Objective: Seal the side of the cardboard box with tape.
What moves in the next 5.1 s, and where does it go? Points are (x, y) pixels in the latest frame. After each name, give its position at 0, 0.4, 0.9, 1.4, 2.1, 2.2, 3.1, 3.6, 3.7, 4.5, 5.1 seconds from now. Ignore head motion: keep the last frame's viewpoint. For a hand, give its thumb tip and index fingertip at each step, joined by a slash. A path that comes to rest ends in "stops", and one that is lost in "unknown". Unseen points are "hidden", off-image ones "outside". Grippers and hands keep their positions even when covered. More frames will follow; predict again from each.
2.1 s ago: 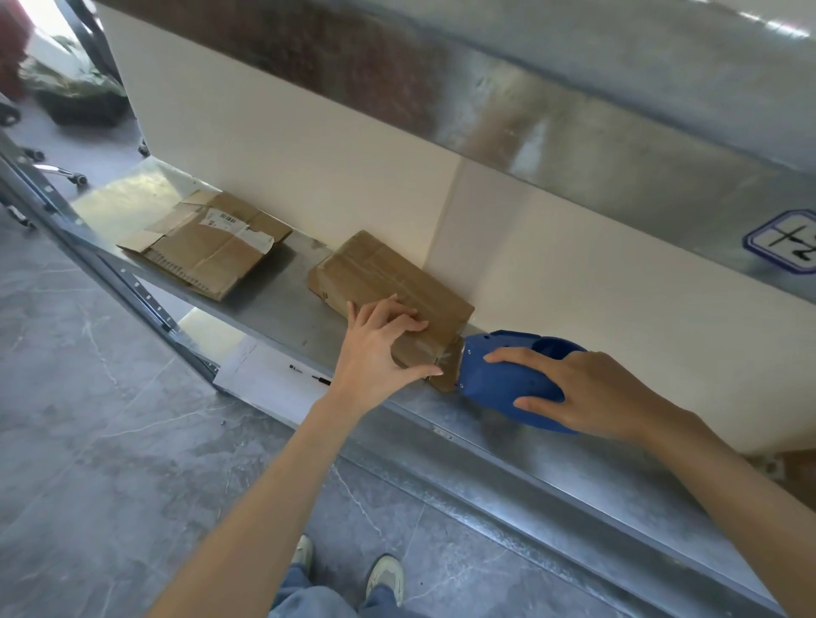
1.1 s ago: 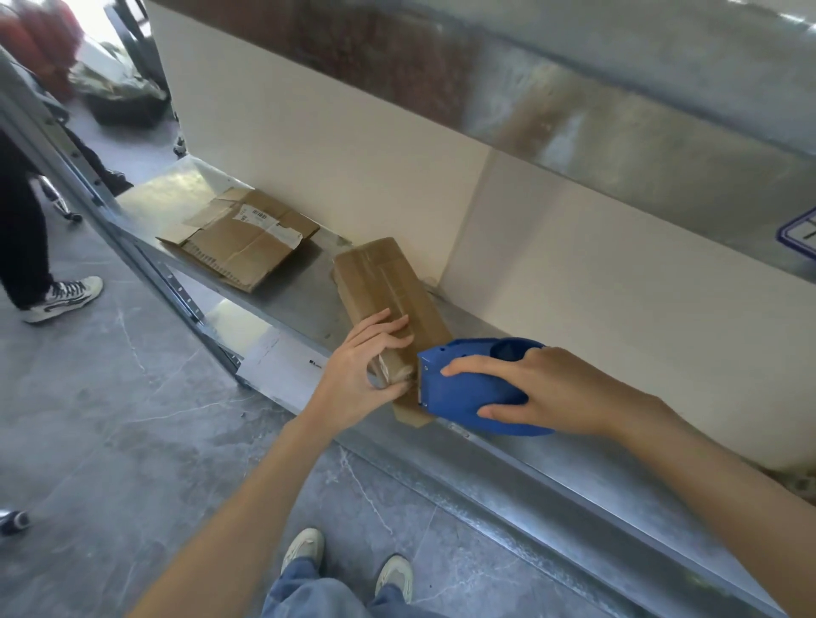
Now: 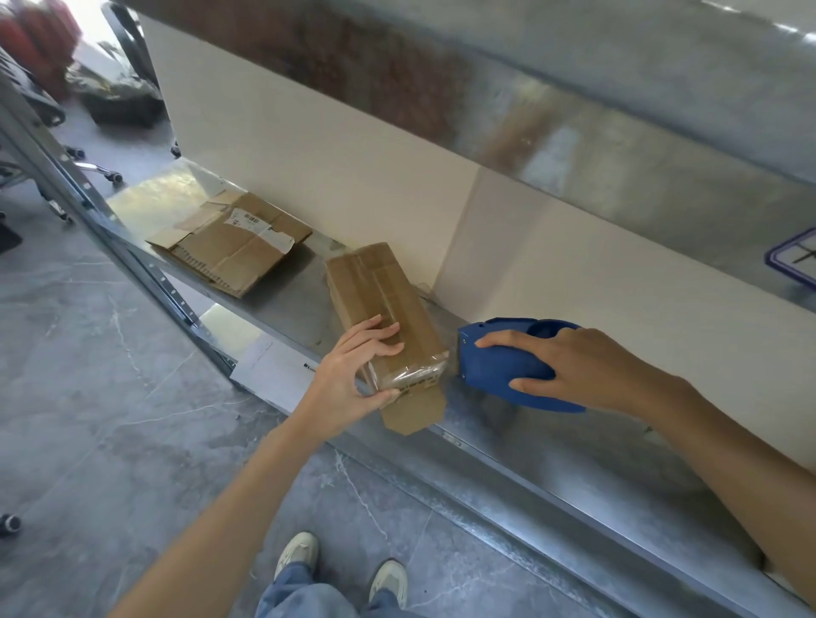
blue tape dispenser: (523, 363) (509, 357) (493, 343) (504, 362) (496, 372) (516, 360) stops
left hand: (402, 390)/(400, 347) (403, 389)/(401, 346) (409, 391)/(405, 349) (401, 389)/(402, 345) (388, 390)/(389, 347) (395, 392)/(390, 348) (373, 374)/(389, 347) (371, 378)/(381, 341) (372, 378)/(379, 346) (360, 373)/(379, 345) (367, 358)/(378, 347)
right hand: (510, 367)/(480, 326) (497, 370)/(464, 327) (470, 350)/(444, 315) (484, 372)/(496, 314) (450, 367)/(454, 319) (421, 384)/(417, 329) (415, 360)/(413, 344) (429, 353)/(411, 340) (432, 351)/(411, 339) (437, 345)/(407, 329) (421, 344)/(408, 324)

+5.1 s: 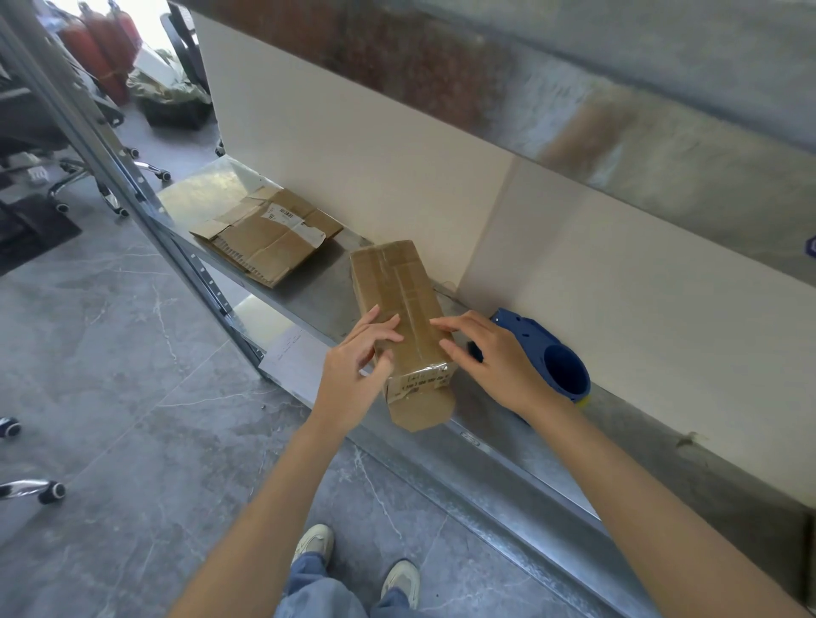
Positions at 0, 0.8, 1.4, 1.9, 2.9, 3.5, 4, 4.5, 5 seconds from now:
long brown cardboard box: (403, 322) (404, 324) (404, 324) (403, 324) (403, 323) (403, 324) (404, 322) (402, 314) (378, 300)
left hand: (389, 351)/(402, 341) (409, 379)/(402, 339) (385, 377)/(402, 337) (389, 372)/(405, 339) (414, 377)/(405, 340) (416, 376)/(405, 343) (388, 384)/(387, 285) (374, 326)/(380, 254) (337, 312)/(324, 258)
right hand: (444, 341)/(432, 320) (437, 369)/(432, 327) (466, 354)/(436, 323) (459, 334)/(436, 324) (430, 370)/(433, 339) (430, 367)/(432, 338) (440, 367)/(435, 330) (451, 364)/(443, 333) (407, 347)/(456, 309)

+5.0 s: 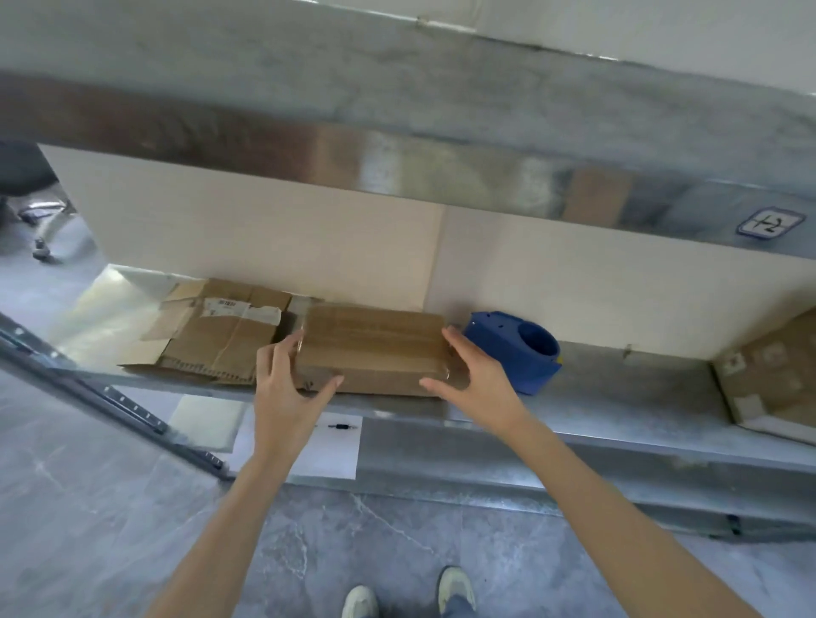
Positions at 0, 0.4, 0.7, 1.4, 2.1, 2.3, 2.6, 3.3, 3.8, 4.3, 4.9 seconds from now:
left hand: (339, 379)/(305, 334) (337, 382)/(307, 329) (336, 379)/(307, 328) (338, 381)/(308, 330) (349, 369)/(307, 304) (350, 372)/(307, 306) (352, 375)/(307, 308) (343, 394)/(298, 331) (331, 407)/(301, 360) (326, 383)/(296, 331) (318, 372)/(287, 327)
right hand: (422, 380)/(443, 329) (425, 381)/(438, 336) (425, 381)/(438, 336) (422, 381)/(455, 334) (402, 376)/(439, 311) (400, 376)/(439, 313) (404, 379)/(439, 315) (414, 389)/(452, 329) (421, 399)/(451, 335) (426, 355)/(469, 313) (435, 371)/(458, 322)

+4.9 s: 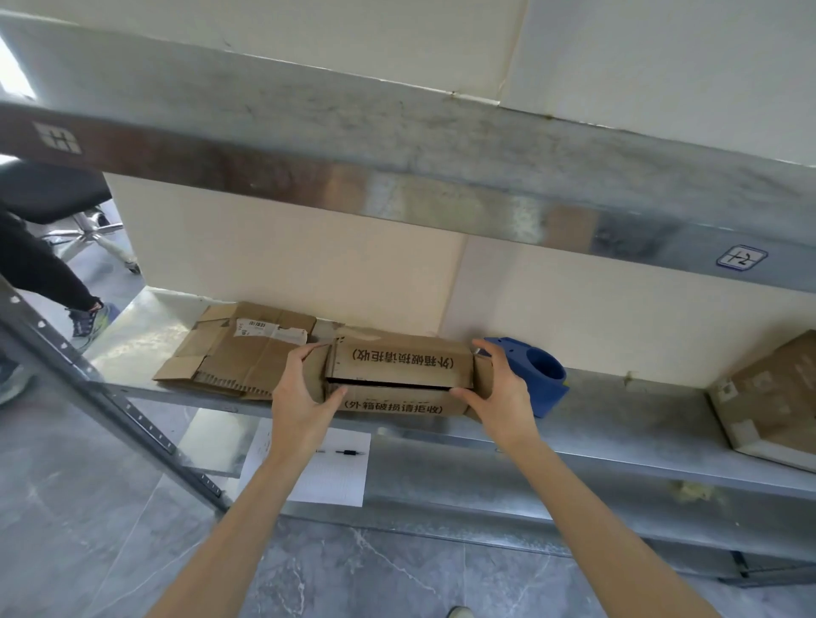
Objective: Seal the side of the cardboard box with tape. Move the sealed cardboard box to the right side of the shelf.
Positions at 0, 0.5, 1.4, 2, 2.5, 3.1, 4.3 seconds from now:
long brown cardboard box: (399, 372) (399, 377) (402, 361) (597, 333) (762, 385) (752, 394) (675, 377)
left hand: (347, 387)/(321, 345) (350, 395)/(329, 344) (352, 389)/(333, 324) (525, 362)/(500, 295) (677, 401)/(650, 350) (670, 397)/(643, 358) (265, 370)/(237, 330)
right hand: (455, 389)/(475, 345) (461, 358)/(483, 361) (459, 355)/(473, 340) (634, 346)/(652, 320) (778, 391)/(785, 367) (745, 404)/(748, 379) (363, 342)/(366, 300)

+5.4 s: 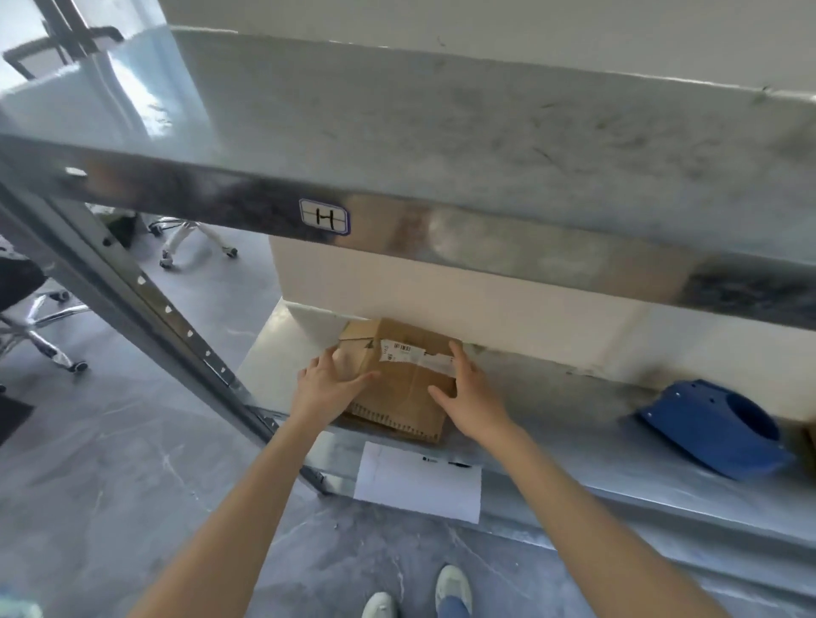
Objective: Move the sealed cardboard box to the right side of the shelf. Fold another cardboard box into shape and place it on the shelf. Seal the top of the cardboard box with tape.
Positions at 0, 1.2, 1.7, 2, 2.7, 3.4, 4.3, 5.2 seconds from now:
blue tape dispenser: (715, 428) (715, 428) (715, 428) (715, 428) (715, 428) (715, 428) (711, 428) (735, 399)
small cardboard box with white label: (395, 378) (577, 393) (567, 396) (566, 395) (568, 398) (564, 407) (586, 409) (602, 418)
left hand: (379, 371)/(334, 345) (573, 403)/(535, 338) (557, 416)/(540, 370) (549, 413)/(540, 373) (537, 397)/(530, 365) (524, 392)/(527, 373) (539, 394)/(534, 378) (531, 393)/(540, 368)
right hand: (428, 383)/(453, 337) (636, 407)/(661, 366) (622, 418)/(634, 374) (632, 395)/(634, 377) (604, 407)/(624, 357) (603, 402)/(593, 377) (697, 446)/(700, 383) (716, 403)/(720, 345)

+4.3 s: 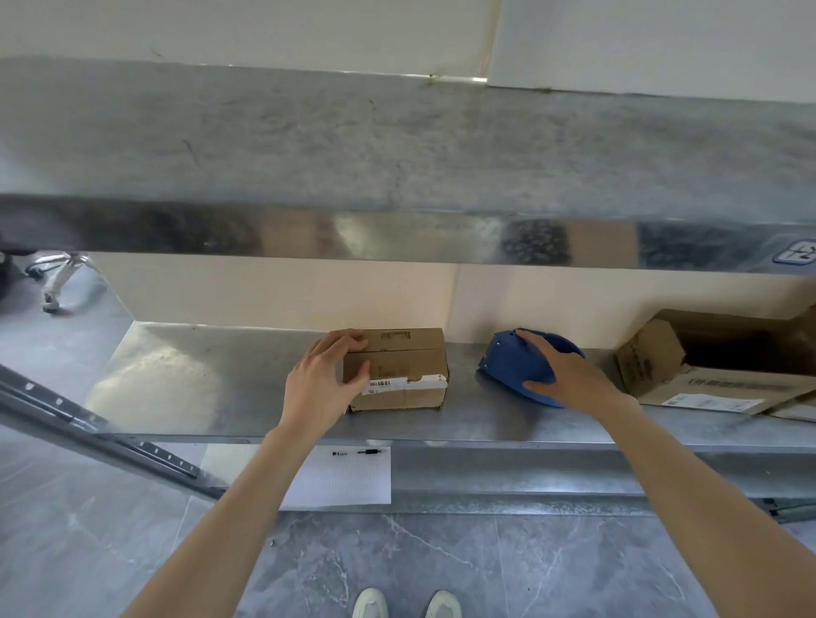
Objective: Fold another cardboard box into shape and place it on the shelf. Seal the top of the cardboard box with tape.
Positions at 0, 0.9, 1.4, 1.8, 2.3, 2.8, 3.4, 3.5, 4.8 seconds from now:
blue tape dispenser: (532, 367) (516, 337) (432, 335) (407, 345) (401, 349) (400, 347) (403, 355) (405, 354) (473, 358)
small cardboard box with white label: (396, 368) (394, 374) (378, 381) (363, 386) (360, 384) stops
left hand: (366, 364)/(364, 350) (359, 364)/(363, 340) (357, 364)/(362, 351) (356, 362)/(361, 348) (359, 361)/(362, 347) (358, 362)/(361, 348) (358, 335)/(376, 316) (357, 334)/(375, 320) (336, 348)/(323, 331)
right hand: (524, 384)/(521, 330) (507, 343)/(501, 293) (428, 343)/(410, 287) (401, 344)/(376, 302) (398, 347)/(371, 306) (397, 346)/(375, 310) (403, 363)/(378, 322) (405, 361)/(382, 318) (469, 355)/(442, 314)

